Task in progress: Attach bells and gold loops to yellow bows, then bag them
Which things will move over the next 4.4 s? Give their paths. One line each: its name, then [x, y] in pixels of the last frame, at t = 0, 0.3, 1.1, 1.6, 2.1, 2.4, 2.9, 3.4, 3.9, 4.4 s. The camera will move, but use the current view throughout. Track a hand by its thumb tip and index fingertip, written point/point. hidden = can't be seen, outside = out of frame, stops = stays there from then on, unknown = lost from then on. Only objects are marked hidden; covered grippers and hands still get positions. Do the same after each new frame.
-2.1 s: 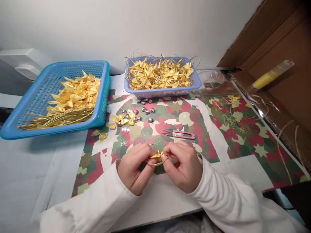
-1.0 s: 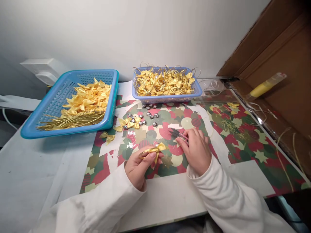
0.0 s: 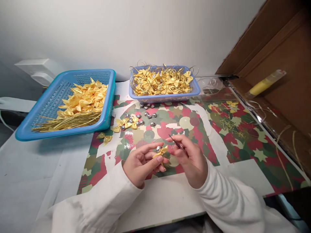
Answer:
yellow bow with bell and gold loop: [161, 152] [156, 148] [157, 150] [156, 148] [156, 149] [156, 149] [155, 150] [155, 150] [154, 148] [156, 153]
pink thread snips: [178, 144] [168, 151] [166, 151] [169, 150] [168, 150] [168, 151] [166, 151] [165, 152] [181, 136] [183, 135]
left hand: [165, 155]/[164, 144] [162, 151]/[158, 138] [164, 155]/[160, 146] [151, 147]/[156, 144] [158, 153]/[159, 145] [156, 148]/[158, 145] [155, 147]/[158, 144] [156, 148]/[158, 144] [153, 146]/[155, 144] [155, 149]/[159, 148]
right hand: [174, 149]/[168, 147] [173, 151]/[173, 158] [170, 150]/[172, 159] [171, 150]/[173, 155] [167, 156]/[170, 147] [166, 157]/[169, 147] [165, 155]/[169, 148] [166, 156]/[168, 149] [176, 138]/[179, 135] [178, 135]/[179, 129]

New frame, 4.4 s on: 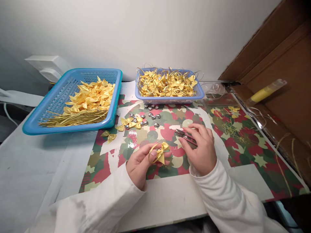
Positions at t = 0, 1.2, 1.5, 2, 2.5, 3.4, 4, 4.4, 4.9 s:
yellow bow with bell and gold loop: [161, 153] [178, 143] hidden hidden hidden hidden hidden hidden hidden
pink thread snips: [187, 137] [193, 140] stops
left hand: [160, 148]/[163, 148] [155, 148]/[152, 142] [145, 150]/[148, 145] [148, 151]/[146, 147] [159, 159]/[158, 137] [234, 143]/[228, 122] [195, 145]/[197, 132] [191, 146]/[195, 135] [188, 148]/[194, 139]
right hand: [182, 137]/[183, 131] [181, 131]/[186, 142] [195, 71]/[194, 82] [154, 144]/[156, 142] [178, 129]/[174, 129] outside [296, 131]/[291, 131] [295, 132]/[289, 132] [294, 132]/[288, 132]

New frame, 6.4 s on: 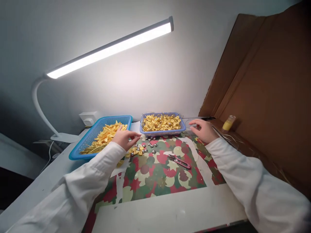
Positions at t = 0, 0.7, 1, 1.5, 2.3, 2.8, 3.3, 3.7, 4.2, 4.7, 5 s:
thin gold twist tie: [190, 118] [190, 118] [190, 117] [181, 126] [156, 152] stops
bunch of yellow bows with bells and loops: hidden hidden hidden hidden [175, 124] [156, 128] [155, 129] [153, 130] [149, 133] [150, 133] [154, 134]
left hand: [140, 138]/[140, 134] [136, 158]/[139, 155] [139, 158]/[141, 156] [175, 130]/[173, 126] [140, 164]/[143, 151] [160, 133]/[157, 130] [158, 132]/[155, 129] [154, 131]/[156, 134] [151, 133]/[153, 134] [155, 133]/[154, 131] [157, 135]/[155, 131]
right hand: [193, 125]/[191, 124] [194, 126]/[195, 123] [194, 117]/[194, 115] [177, 124]/[183, 125] [172, 128]/[172, 125] [156, 122]/[157, 126] [157, 121]/[158, 126] [153, 137]/[152, 139] [164, 125]/[160, 125] [165, 118]/[165, 119] [161, 120]/[162, 121]

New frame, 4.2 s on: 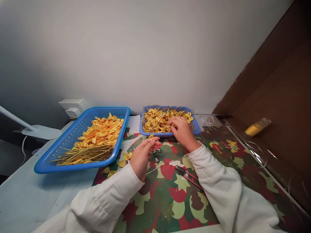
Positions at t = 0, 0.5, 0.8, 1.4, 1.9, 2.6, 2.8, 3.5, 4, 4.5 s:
bunch of yellow bows with bells and loops: [152, 138] [154, 138] [159, 140] [166, 140] [169, 150] [165, 147] [165, 149] [160, 156] [160, 151] [158, 145]
yellow bow with bell and gold loop: hidden hidden hidden [176, 162] [179, 160] [179, 160] [179, 160] [176, 163] [173, 156] hidden
left hand: [156, 139]/[158, 138] [161, 141]/[160, 135] [165, 144]/[161, 134] [160, 139]/[161, 132] [168, 150]/[169, 139] [161, 151]/[160, 132] [167, 152]/[167, 139] [168, 147]/[162, 150] [165, 142]/[162, 147] [169, 149]/[165, 142]
right hand: [173, 126]/[167, 125] [176, 118]/[175, 119] [172, 122]/[173, 124] [169, 134]/[171, 136] [168, 140]/[171, 142] [185, 142]/[179, 147] [176, 146]/[170, 152] [186, 164]/[186, 160] [177, 152]/[179, 154] [162, 139]/[159, 144]

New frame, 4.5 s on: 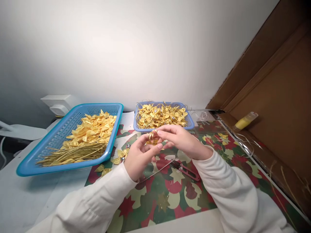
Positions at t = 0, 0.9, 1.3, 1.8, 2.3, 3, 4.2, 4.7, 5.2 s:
bunch of yellow bows with bells and loops: [153, 140] [142, 143] [145, 138] [147, 144] [150, 142] [150, 143] [151, 140] [160, 158] [160, 160]
left hand: [163, 143]/[159, 138] [145, 133]/[144, 133] [143, 131]/[150, 128] [152, 132]/[151, 138] [145, 131]/[148, 135] [147, 133]/[147, 138] [147, 136]/[145, 133] [167, 151]/[158, 150] [165, 150]/[160, 154]
right hand: [156, 134]/[153, 139] [148, 135]/[147, 127] [159, 120]/[152, 118] [151, 147]/[146, 150] [159, 129]/[158, 129] [164, 125]/[163, 125] [160, 137]/[158, 137] [159, 143]/[157, 144] [149, 118]/[142, 111]

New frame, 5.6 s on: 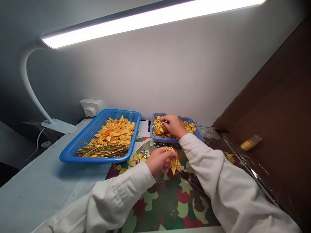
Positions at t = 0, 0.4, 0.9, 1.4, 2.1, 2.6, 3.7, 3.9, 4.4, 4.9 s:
bunch of yellow bows with bells and loops: [174, 163] [170, 153] [166, 151] [167, 152] [168, 154] [169, 154] [169, 155] [172, 158] [172, 153] [174, 156]
left hand: [179, 153]/[174, 156] [170, 141]/[170, 144] [164, 141]/[166, 144] [162, 142]/[163, 146] [167, 145]/[164, 149] [166, 144]/[165, 149] [175, 150]/[166, 147] [176, 151]/[166, 148] [173, 147]/[172, 150] [178, 151]/[176, 153]
right hand: [164, 122]/[160, 122] [177, 127]/[178, 130] [165, 150]/[166, 151] [153, 130]/[156, 130] [157, 131]/[159, 133] [176, 121]/[177, 124] [173, 154]/[176, 151] [172, 157]/[173, 156] [183, 143]/[184, 145] [176, 151]/[177, 154]

